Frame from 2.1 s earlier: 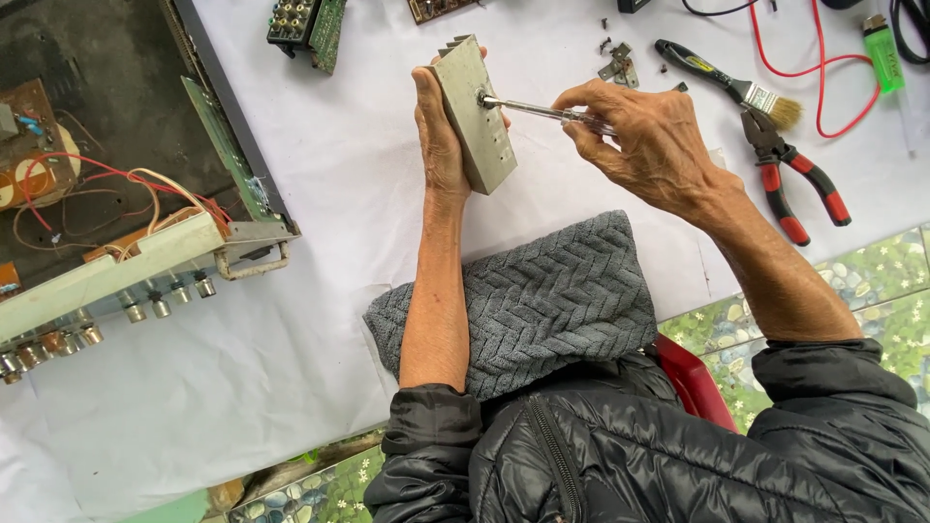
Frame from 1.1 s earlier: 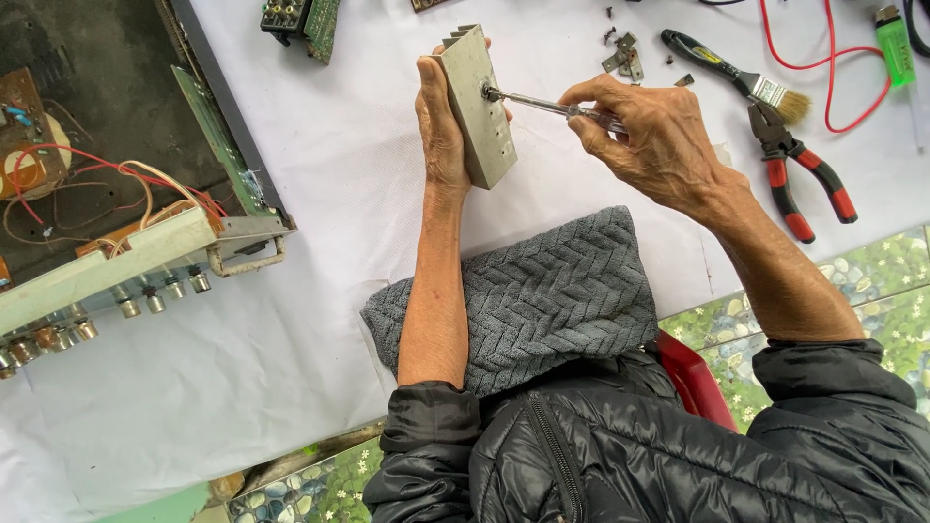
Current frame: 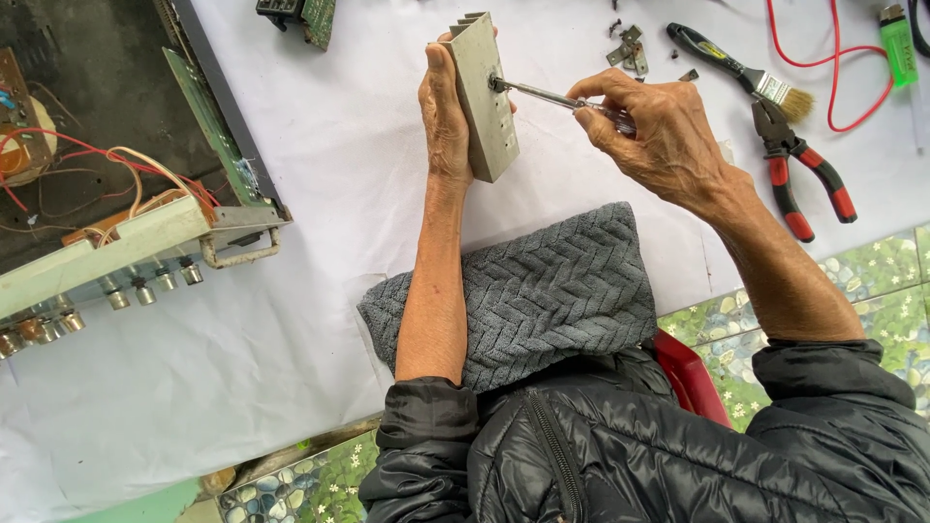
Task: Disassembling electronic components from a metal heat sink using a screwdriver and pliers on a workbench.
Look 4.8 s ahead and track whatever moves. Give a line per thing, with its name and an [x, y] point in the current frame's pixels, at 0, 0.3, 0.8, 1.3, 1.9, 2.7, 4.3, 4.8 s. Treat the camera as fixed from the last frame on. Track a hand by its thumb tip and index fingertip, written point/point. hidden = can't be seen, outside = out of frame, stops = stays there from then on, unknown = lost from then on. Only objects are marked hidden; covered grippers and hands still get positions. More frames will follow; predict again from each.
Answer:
gray metal heat sink: [482, 96] [484, 96] [482, 96] [482, 95] [485, 98] [491, 93] [490, 115] [487, 100]
clear-handled screwdriver: [574, 103] [573, 104] [573, 103] [573, 104] [574, 106] [576, 97] [573, 78] [575, 97]
left hand: [432, 51]/[489, 33] [430, 50]/[491, 33] [429, 49]/[491, 35] [429, 50]/[491, 33] [436, 52]/[489, 36] [451, 60]/[498, 75] [444, 82]/[500, 85] [443, 68]/[497, 93]
right hand: [583, 113]/[575, 105] [582, 114]/[574, 106] [582, 116]/[574, 105] [581, 115]/[572, 105] [582, 115]/[575, 111] [570, 103]/[557, 132] [622, 53]/[588, 70] [560, 103]/[548, 128]

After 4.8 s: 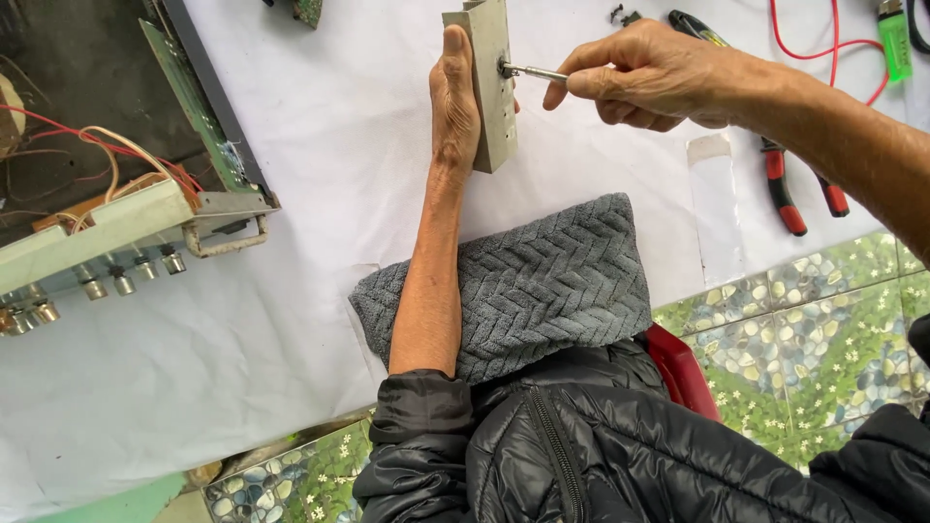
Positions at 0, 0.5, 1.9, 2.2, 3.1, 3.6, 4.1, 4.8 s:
gray metal heat sink: [488, 80] [492, 86] [408, 72] [417, 72] stops
clear-handled screwdriver: [578, 80] [581, 72] outside outside stops
left hand: [445, 43]/[498, 73] [448, 43]/[500, 74] [326, 47]/outside [334, 45]/outside [340, 43]/outside [342, 46]/outside stops
right hand: [564, 86]/[549, 112] [579, 74]/[577, 73] outside outside outside/[434, 3] [454, 3]/[434, 5] stops

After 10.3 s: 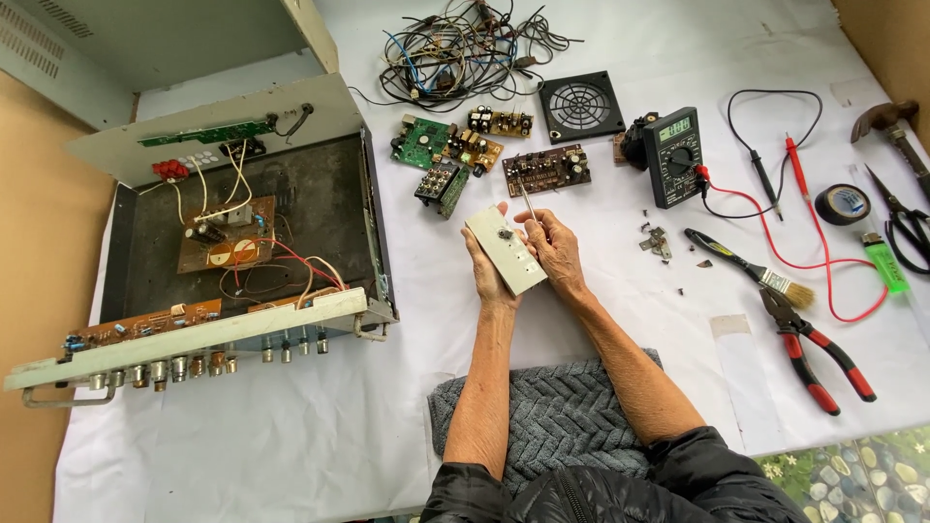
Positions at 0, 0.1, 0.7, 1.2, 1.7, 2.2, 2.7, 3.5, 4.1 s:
gray metal heat sink: [506, 250] [505, 250] [485, 224] [492, 226] [503, 227] [506, 227] stops
clear-handled screwdriver: [532, 212] [531, 211] [532, 204] [553, 214] [556, 227] stops
left hand: [459, 230]/[503, 204] [458, 230]/[502, 204] [438, 208]/[484, 177] [450, 195]/[510, 209] [472, 201]/[509, 214] [475, 195]/[512, 209] [489, 202]/[509, 180] stops
right hand: [527, 219]/[518, 217] [526, 220]/[516, 218] [535, 211]/[519, 213] [558, 225]/[559, 211] [558, 229]/[551, 223] [559, 230]/[553, 223] [564, 236]/[557, 232] [568, 234]/[547, 222] [565, 229]/[544, 227]

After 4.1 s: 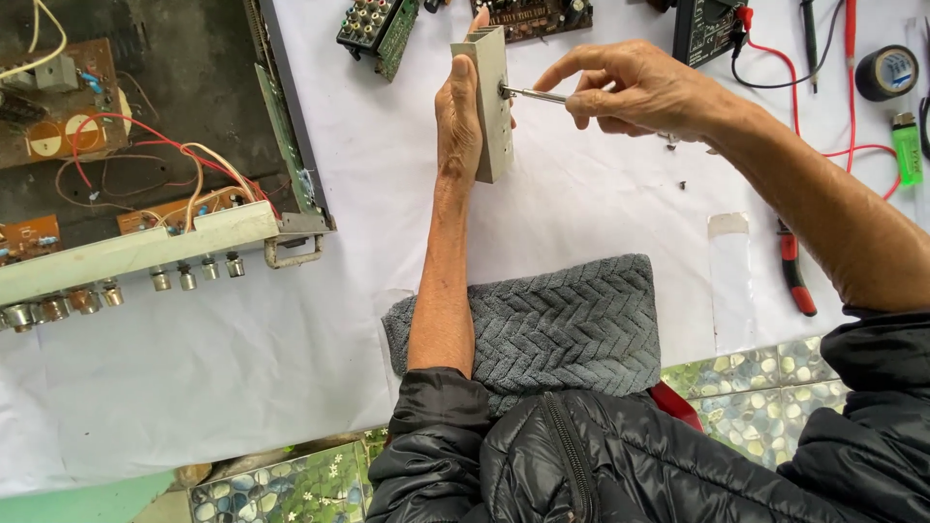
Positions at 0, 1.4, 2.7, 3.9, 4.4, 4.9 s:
gray metal heat sink: [491, 103] [499, 110] [497, 110] [501, 112] [502, 114] [462, 99]
clear-handled screwdriver: [564, 99] [563, 113] [569, 116] [571, 111] [563, 99] [529, 10]
left hand: [456, 60]/[482, 14] [467, 69]/[491, 25] [461, 67]/[498, 32] [467, 66]/[514, 51] [464, 55]/[498, 21] [403, 41]/[472, 59]
right hand: [567, 104]/[538, 99] [561, 113]/[554, 149] [566, 121]/[539, 132] [571, 115]/[555, 121] [584, 92]/[572, 85] [532, 26]/[510, 15]

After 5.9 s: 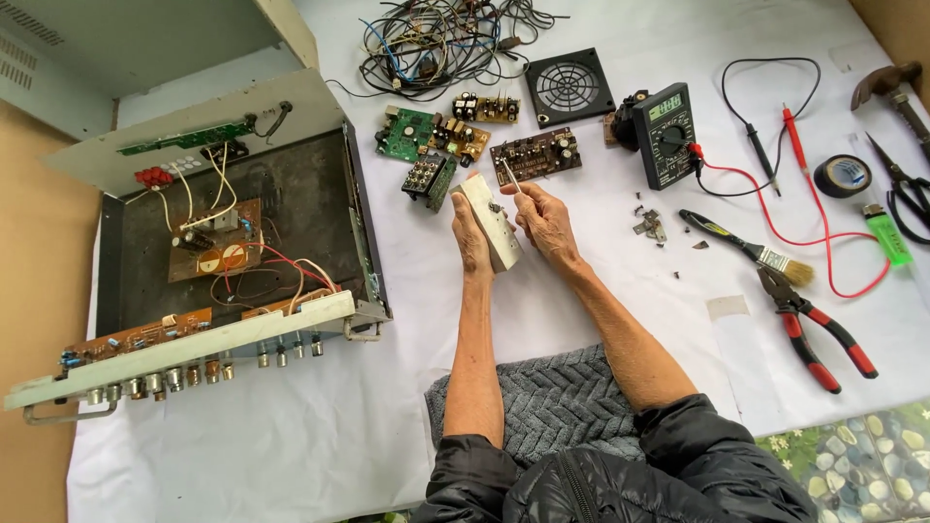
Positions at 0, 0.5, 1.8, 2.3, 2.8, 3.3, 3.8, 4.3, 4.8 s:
clear-handled screwdriver: [519, 190] [516, 191] [515, 193] [516, 195] [530, 193] [536, 214] stops
right hand: [519, 193]/[505, 189] [515, 196]/[504, 192] [514, 199]/[500, 194] [516, 200]/[503, 195] [534, 202]/[526, 189] [540, 221]/[530, 211] stops

